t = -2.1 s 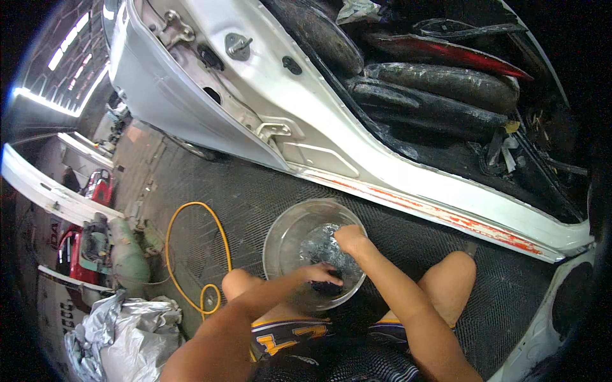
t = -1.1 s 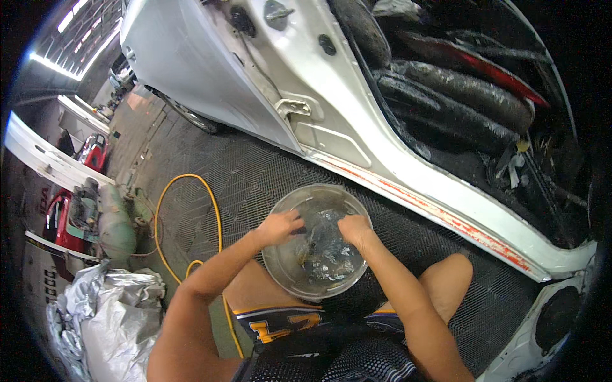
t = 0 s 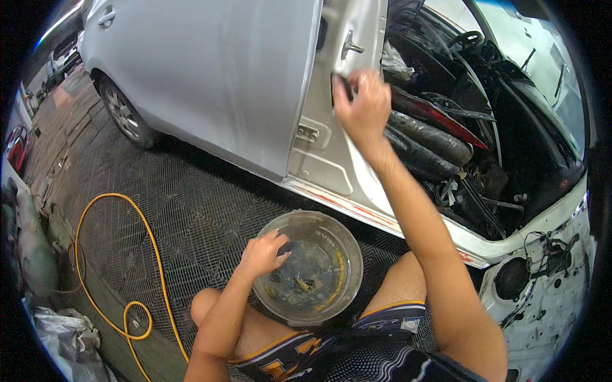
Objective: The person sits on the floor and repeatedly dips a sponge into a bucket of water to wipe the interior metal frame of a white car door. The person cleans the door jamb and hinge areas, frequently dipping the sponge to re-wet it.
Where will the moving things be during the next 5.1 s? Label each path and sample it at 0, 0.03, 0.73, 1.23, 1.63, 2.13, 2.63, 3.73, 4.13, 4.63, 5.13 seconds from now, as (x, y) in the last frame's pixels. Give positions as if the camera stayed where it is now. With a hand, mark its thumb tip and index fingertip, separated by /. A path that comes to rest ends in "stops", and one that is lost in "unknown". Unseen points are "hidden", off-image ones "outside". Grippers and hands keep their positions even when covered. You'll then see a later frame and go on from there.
black folded sandpaper piece: (341, 88) (344, 74) (335, 21) (330, 83) (329, 54) (328, 44) (318, 247) (314, 71) (320, 65) (316, 63) (310, 194)
right hand: (333, 92)/(347, 94) (338, 73)/(353, 75) (342, 12)/(350, 6) (326, 74)/(340, 75) (319, 55)/(334, 51) (327, 48)/(336, 44) (312, 248)/(318, 244) (315, 61)/(326, 65) (322, 56)/(333, 52) (320, 49)/(332, 44) (312, 186)/(316, 174)

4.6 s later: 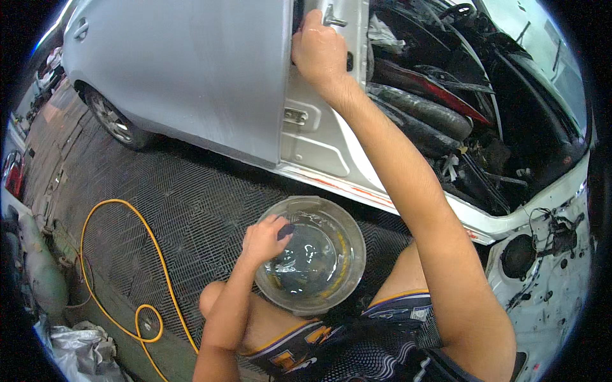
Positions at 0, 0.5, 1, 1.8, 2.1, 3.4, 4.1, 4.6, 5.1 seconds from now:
dark navy sponge cloth: (285, 230) (286, 231) (286, 281) (303, 19) (308, 54) (278, 223) stops
black folded sandpaper piece: (295, 46) (303, 184) (306, 220) (308, 258) (313, 256) outside (304, 25) (317, 15) outside
left hand: (289, 236)/(285, 224) (289, 236)/(286, 225) (301, 285)/(299, 275) outside (301, 79)/(293, 69) (281, 227)/(275, 220) stops
right hand: (298, 31)/(311, 24) (304, 175)/(308, 162) (319, 247)/(316, 245) (307, 253)/(304, 250) (313, 251)/(310, 250) outside (307, 28)/(315, 20) (314, 9)/(326, 3) outside

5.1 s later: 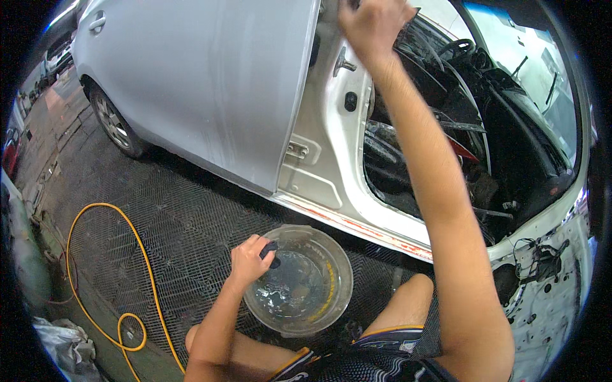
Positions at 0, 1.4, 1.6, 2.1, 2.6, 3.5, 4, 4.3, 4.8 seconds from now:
black folded sandpaper piece: (350, 5) (334, 14) (322, 21) (332, 15) (343, 10) (328, 15) (334, 20) (337, 23) (343, 28)
right hand: outside (339, 23)/(344, 19) (329, 27)/(340, 21) outside (342, 4)/(351, 4) (333, 3)/(325, 2) outside outside (330, 40)/(337, 28)

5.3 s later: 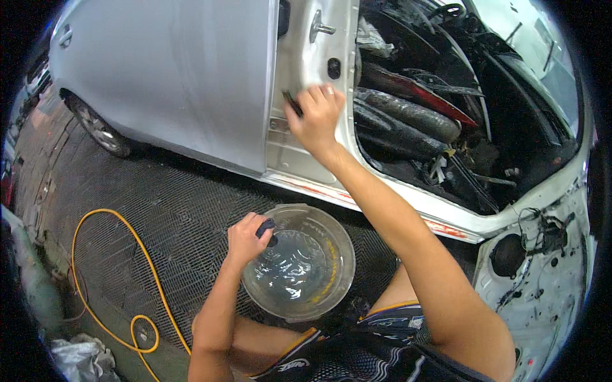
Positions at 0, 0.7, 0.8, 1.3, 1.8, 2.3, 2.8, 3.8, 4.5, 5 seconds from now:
dark navy sponge cloth: (266, 230) (292, 292) (295, 292) (288, 294) (281, 295) (244, 229) (234, 235) (268, 249) (301, 249) (318, 252)
black folded sandpaper piece: (293, 103) (298, 205) (301, 203) (291, 209) (292, 204) (258, 83) (230, 93) (287, 212) (269, 268) (275, 246)
left hand: (270, 229)/(267, 220) (306, 295)/(296, 288) (311, 285)/(298, 283) (288, 15)/(275, 4) (289, 288)/(278, 277) (244, 234)/(234, 224) (235, 236)/(218, 228) (265, 234)/(254, 229) (272, 265)/(264, 259) (286, 253)/(266, 230)
right hand: (289, 108)/(299, 103) (291, 208)/(299, 202) (292, 206)/(299, 200) (286, 210)/(292, 203) (287, 203)/(291, 198) (264, 99)/(262, 83) (246, 119)/(232, 93) (297, 215)/(289, 212) (291, 267)/(291, 258) (326, 239)/(316, 240)

